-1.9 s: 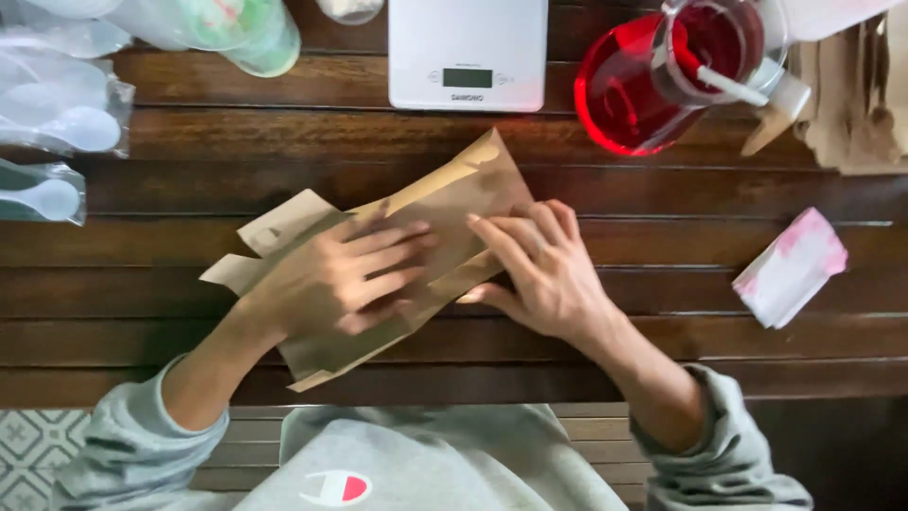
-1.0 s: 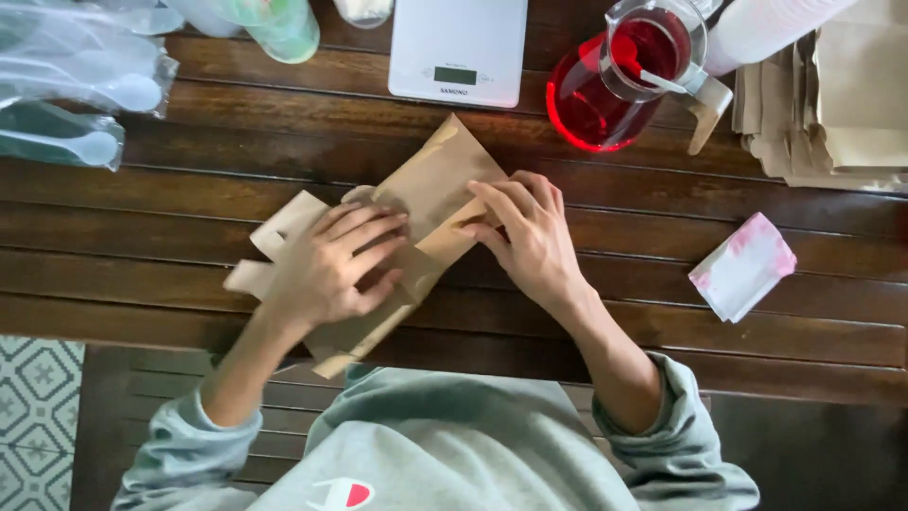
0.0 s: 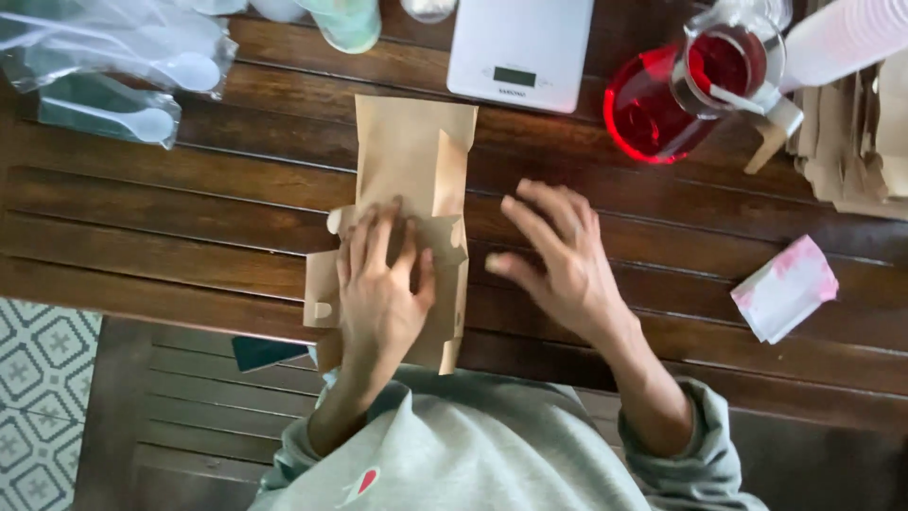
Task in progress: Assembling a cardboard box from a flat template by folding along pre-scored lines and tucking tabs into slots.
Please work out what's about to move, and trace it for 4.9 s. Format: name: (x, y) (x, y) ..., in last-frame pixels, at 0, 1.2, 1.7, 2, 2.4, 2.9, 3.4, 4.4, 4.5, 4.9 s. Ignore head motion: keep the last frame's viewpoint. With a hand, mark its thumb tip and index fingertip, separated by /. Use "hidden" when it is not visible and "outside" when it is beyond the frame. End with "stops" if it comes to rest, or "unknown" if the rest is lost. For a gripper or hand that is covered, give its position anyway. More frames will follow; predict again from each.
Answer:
brown cardboard box template: (402, 227) (366, 201) (368, 205) (368, 208) (376, 209) (392, 202) (435, 220) (454, 196) (460, 191) (467, 184)
left hand: (427, 245)/(417, 220) (379, 364)/(356, 309) (356, 348)/(353, 309) (353, 348)/(357, 301) (345, 342)/(344, 304) (390, 324)/(394, 318) (337, 285)/(325, 265) (379, 253)/(376, 247) (399, 237)/(387, 230) (408, 259)/(382, 230)
right hand: (490, 264)/(502, 202) (432, 322)/(440, 284) (452, 326)/(463, 263) (458, 317)/(486, 243) (490, 305)/(499, 249) (431, 358)/(441, 303) (521, 306)/(509, 294) (432, 239)/(428, 242) (431, 229)/(434, 237) (436, 223)/(434, 234)

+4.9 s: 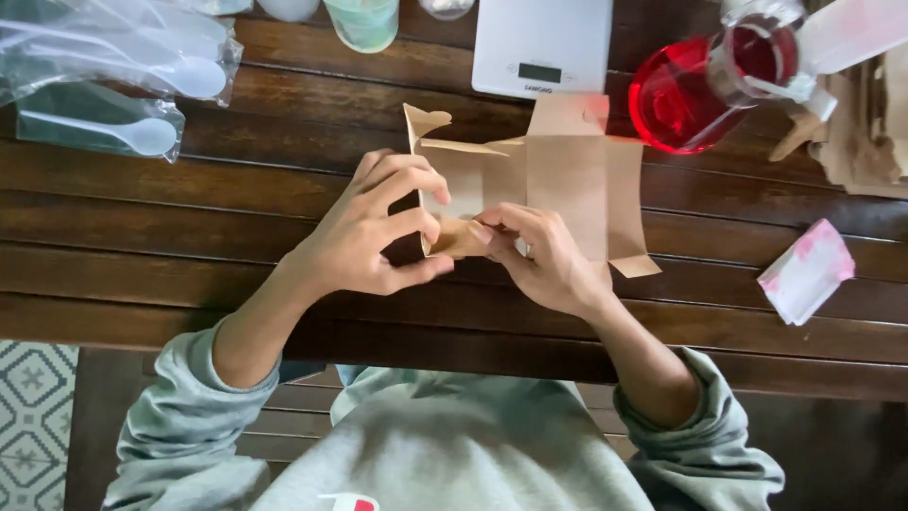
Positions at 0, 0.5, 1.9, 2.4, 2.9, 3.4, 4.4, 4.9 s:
left hand: (456, 270)/(426, 243) (446, 250)/(430, 263) (461, 249)/(431, 248) (462, 252)/(441, 249) (452, 235)/(429, 250) (462, 238)/(429, 242) (436, 247)/(446, 198) (447, 240)/(443, 206)
right hand: (480, 232)/(477, 243) (481, 227)/(481, 239) (480, 233)/(486, 246) (473, 232)/(480, 243) (474, 226)/(477, 237) (467, 233)/(467, 235) (478, 230)/(462, 226) (476, 233)/(475, 231)

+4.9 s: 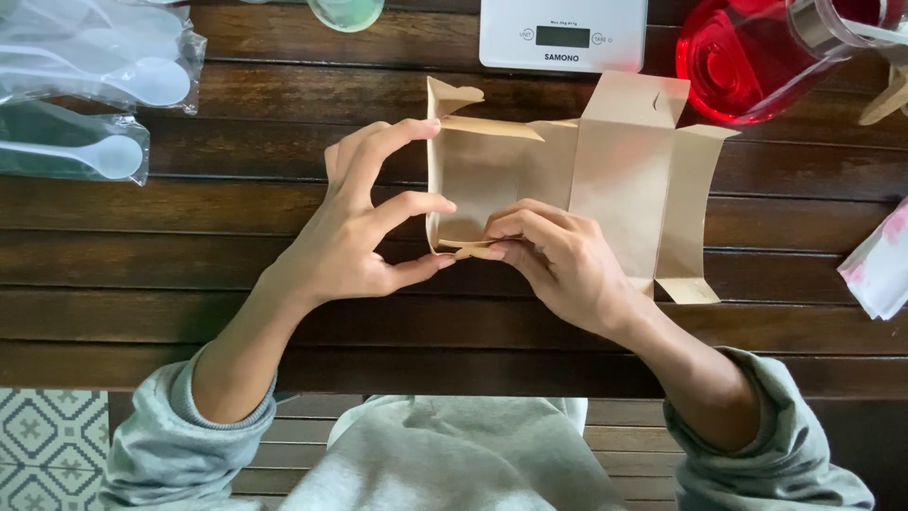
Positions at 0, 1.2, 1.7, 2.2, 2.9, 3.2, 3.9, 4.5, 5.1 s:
brown cardboard box template: (552, 182) (554, 182) (553, 182) (554, 183) (551, 183) (553, 182) (545, 261) (535, 259) (508, 239)
left hand: (459, 253)/(452, 214) (467, 268)/(442, 251) (473, 255)/(439, 253) (473, 254)/(455, 252) (470, 254)/(457, 255) (445, 241)/(453, 216) (435, 199)/(449, 192) (417, 202)/(425, 196) (377, 158)/(381, 146)
right hand: (494, 242)/(493, 239) (492, 244)/(478, 236) (494, 246)/(481, 238) (495, 244)/(477, 235) (486, 254)/(474, 237) (485, 261)/(473, 242) (507, 227)/(505, 196) (492, 240)/(492, 222) (497, 327)/(497, 290)

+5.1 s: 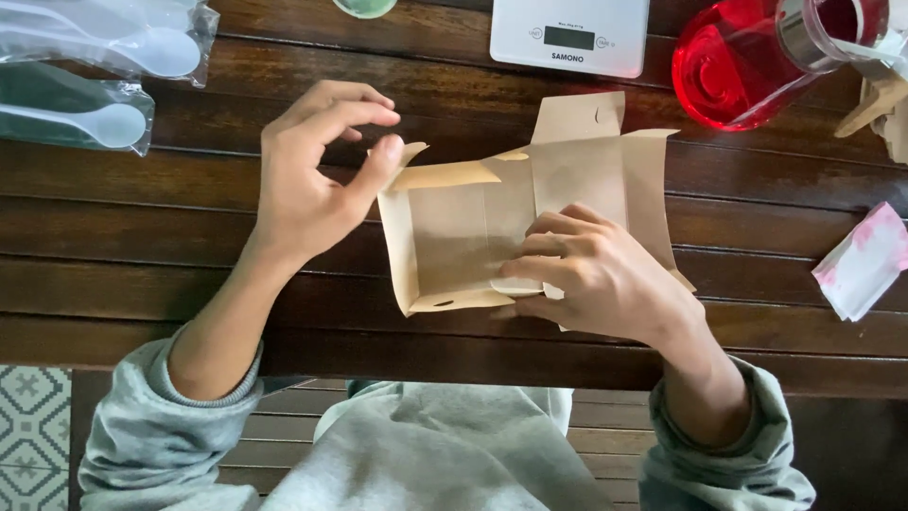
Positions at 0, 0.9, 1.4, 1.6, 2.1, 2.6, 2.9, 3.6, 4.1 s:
brown cardboard box template: (515, 224) (494, 231) (433, 250) (430, 266) (441, 236) (401, 195) (424, 196) (419, 202) (409, 190)
left hand: (393, 137)/(397, 126) (351, 266)/(342, 253) (388, 424)/(385, 404) (433, 428)/(420, 432) (502, 362)/(495, 381) (561, 260)/(537, 243) (525, 283)/(594, 188) (529, 236)/(555, 215) (529, 215)/(540, 202)
right hand: (499, 312)/(500, 276) (504, 317)/(504, 312) (525, 258)/(504, 255) (541, 228)/(494, 209) (620, 168)/(590, 143) (658, 168)/(640, 143) (587, 345)/(576, 325) outside (579, 271)/(580, 237)

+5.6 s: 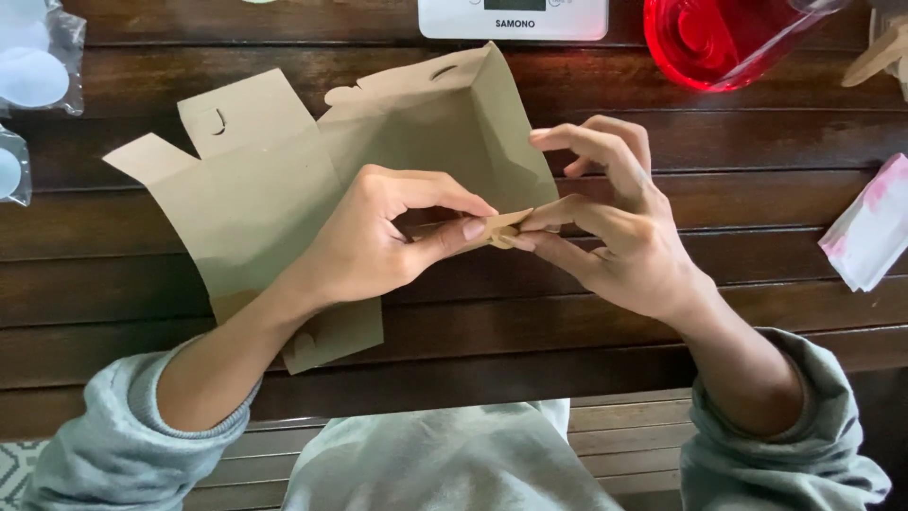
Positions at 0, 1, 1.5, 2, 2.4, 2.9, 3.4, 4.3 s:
brown cardboard box template: (345, 192) (345, 195) (354, 203) (387, 211) (389, 223) (394, 231) (406, 246) (415, 278)
left hand: (484, 225)/(497, 224) (489, 246)/(500, 239) (487, 295)/(500, 265) (472, 324)/(486, 316) (458, 325)/(468, 333) (459, 330)/(472, 341) (389, 366)/(386, 362) (308, 326)/(319, 360)
right hand: (515, 228)/(526, 223) (493, 255)/(522, 234) (510, 252)/(536, 244) (547, 376)/(523, 284) (549, 180)/(566, 137) (549, 196)/(550, 168) (563, 325)/(516, 291) (503, 407)/(494, 370)

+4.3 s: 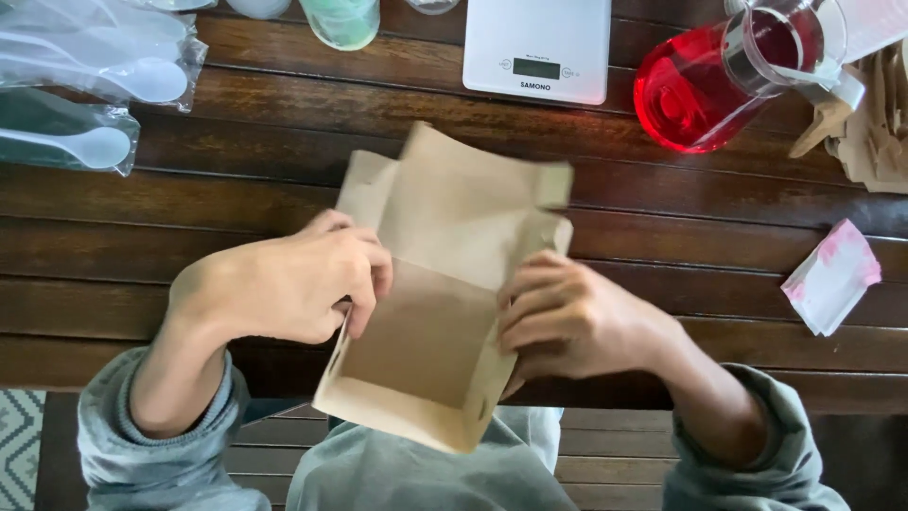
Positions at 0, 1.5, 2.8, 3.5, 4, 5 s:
brown cardboard box template: (437, 273) (541, 194) (538, 194) (540, 204) (534, 204) (533, 182)
left hand: (338, 308)/(342, 340) (471, 234)/(465, 243) (487, 252)/(501, 246) (503, 262)/(510, 255) (504, 256)/(511, 250) (481, 222)/(481, 222)
right hand: (504, 389)/(499, 353) (507, 326)/(528, 259) (514, 282)/(558, 241) (506, 291)/(541, 251) (508, 291)/(531, 242) (572, 251)/(549, 263)

